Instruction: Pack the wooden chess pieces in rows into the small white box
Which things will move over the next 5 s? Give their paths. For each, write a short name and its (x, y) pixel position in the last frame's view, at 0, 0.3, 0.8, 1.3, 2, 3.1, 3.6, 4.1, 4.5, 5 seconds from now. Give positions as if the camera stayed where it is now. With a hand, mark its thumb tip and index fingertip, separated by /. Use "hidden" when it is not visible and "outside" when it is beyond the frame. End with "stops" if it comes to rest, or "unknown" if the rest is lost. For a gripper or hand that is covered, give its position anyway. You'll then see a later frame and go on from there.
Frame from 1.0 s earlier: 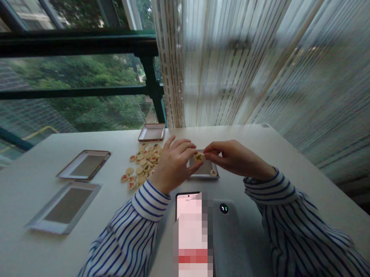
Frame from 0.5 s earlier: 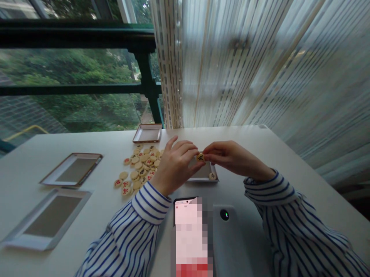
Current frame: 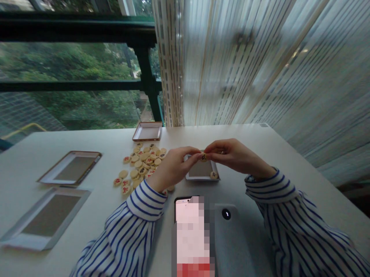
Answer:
round wooden chess piece with black character: (203, 156) (202, 158) (199, 156) (201, 158) (205, 167) (206, 172) stops
left hand: (203, 156)/(204, 156) (201, 155)/(201, 156) (199, 153)/(200, 154) (199, 155)/(200, 158) (190, 158)/(188, 156) (186, 162)/(187, 159) stops
right hand: (206, 156)/(204, 156) (205, 158)/(201, 157) (202, 160)/(198, 156) (201, 163)/(198, 158) (210, 170)/(205, 170) (208, 177)/(206, 176) (209, 177)/(206, 176) (211, 176)/(205, 177) stops

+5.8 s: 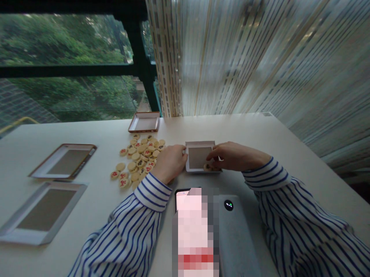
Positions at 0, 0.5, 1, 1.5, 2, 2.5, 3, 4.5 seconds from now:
left hand: (186, 154)/(186, 150) (186, 153)/(186, 150) (186, 153)/(186, 150) (183, 149)/(182, 144) (169, 130)/(168, 125) (140, 144)/(143, 140) (129, 165)/(133, 159) (144, 196)/(146, 187)
right hand: (216, 164)/(207, 162) (220, 158)/(216, 161) (220, 158)/(217, 162) (216, 151)/(215, 153) (215, 139)/(212, 138) (208, 147)/(204, 147) (189, 164)/(187, 163) (165, 185)/(164, 184)

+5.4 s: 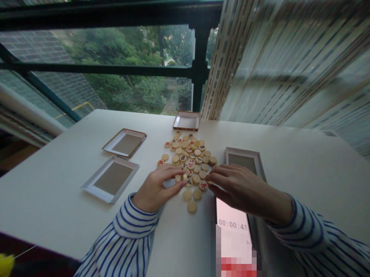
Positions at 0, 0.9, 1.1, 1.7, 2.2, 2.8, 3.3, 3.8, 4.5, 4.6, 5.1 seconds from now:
round wooden chess piece with red character: (184, 178) (184, 177) (181, 178) (168, 184) (163, 188) (162, 186) (162, 186) (162, 186) hidden hidden hidden
round wooden chess piece with black character: (175, 191) (175, 191) (175, 191) (175, 191) (175, 191) (175, 191) (175, 191) (175, 191) (176, 190) (175, 191) (171, 179)
left hand: (184, 182)/(186, 172) (182, 178)/(183, 165) (180, 179)/(181, 167) (144, 165)/(144, 159) (144, 165)/(144, 159) (143, 165)/(145, 160) (140, 165)/(141, 159) (139, 165)/(140, 159) (178, 196)/(176, 188) (177, 195)/(176, 189) (172, 182)/(173, 175)
right hand: (211, 186)/(210, 186) (191, 187)/(187, 179) (185, 188)/(184, 184) (170, 188)/(172, 187) (163, 190)/(167, 191) (170, 176)/(173, 174) (161, 176)/(164, 175) (160, 177)/(165, 178) (186, 183)/(188, 183) (188, 183)/(188, 182) (189, 180)/(188, 179)

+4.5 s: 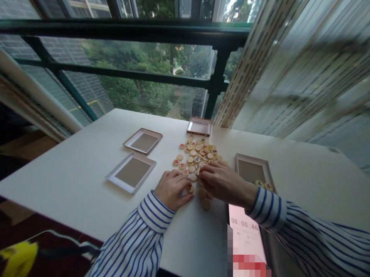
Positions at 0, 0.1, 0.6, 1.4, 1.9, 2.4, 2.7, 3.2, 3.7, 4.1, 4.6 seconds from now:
round wooden chess piece with black character: (190, 189) (190, 189) (189, 177) (187, 172) (191, 177) (209, 175) (218, 173) (243, 165) (260, 158) (263, 158) (259, 160)
left hand: (191, 194)/(190, 187) (191, 193)/(191, 187) (189, 180)/(190, 173) (187, 173)/(188, 169) (190, 173)/(191, 173) (192, 171)/(193, 171) (202, 168)/(202, 168) (231, 158)/(228, 156) (250, 151)/(245, 147) (259, 154)/(256, 152) (258, 160)/(258, 159)
right hand: (202, 182)/(202, 182) (203, 182)/(203, 182) (206, 179)/(204, 179) (193, 182)/(189, 174) (196, 184)/(193, 177) (213, 181)/(208, 176) (222, 179)/(217, 172) (243, 172)/(242, 163) (260, 165)/(261, 156) (263, 163)/(264, 157) (259, 166)/(260, 161)

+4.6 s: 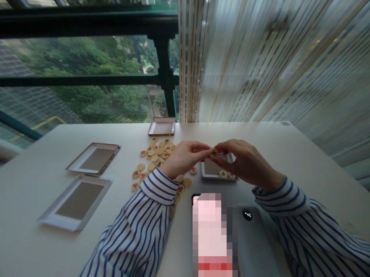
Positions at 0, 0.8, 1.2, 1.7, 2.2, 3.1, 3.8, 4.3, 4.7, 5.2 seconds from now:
round wooden chess piece with black character: (213, 152) (210, 153) (211, 152) (212, 153) (211, 155) (219, 164) (215, 171) stops
left hand: (212, 153)/(214, 151) (209, 151)/(209, 147) (210, 152)/(209, 149) (212, 152)/(210, 151) (211, 154)/(210, 153) (209, 174)/(211, 174) (206, 177)/(210, 180) stops
right hand: (213, 159)/(215, 152) (214, 160)/(213, 153) (214, 159)/(212, 152) (212, 159)/(212, 154) (214, 162)/(208, 154) (221, 167)/(218, 165) (219, 173)/(216, 172) (217, 175)/(215, 174) (217, 176)/(214, 175) (216, 170)/(214, 173)

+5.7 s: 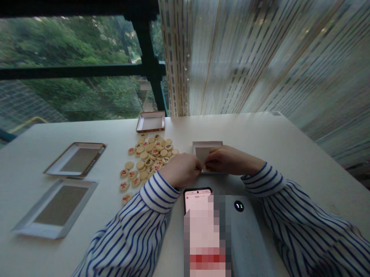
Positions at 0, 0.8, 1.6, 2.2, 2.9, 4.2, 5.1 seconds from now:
round wooden chess piece with black character: (161, 210) (161, 210) (161, 210) (161, 210) (162, 209) (148, 204) (150, 190)
left hand: (199, 171)/(202, 174) (200, 170)/(201, 174) (178, 143)/(178, 145) (155, 202)/(155, 197) (163, 214)/(159, 207) (143, 210)/(147, 201) (142, 189)/(153, 191)
right hand: (209, 166)/(207, 169) (209, 164)/(208, 166) (214, 152)/(212, 155) (196, 172)/(194, 173) (173, 197)/(171, 196) (173, 199)/(172, 198) (178, 186)/(172, 183)

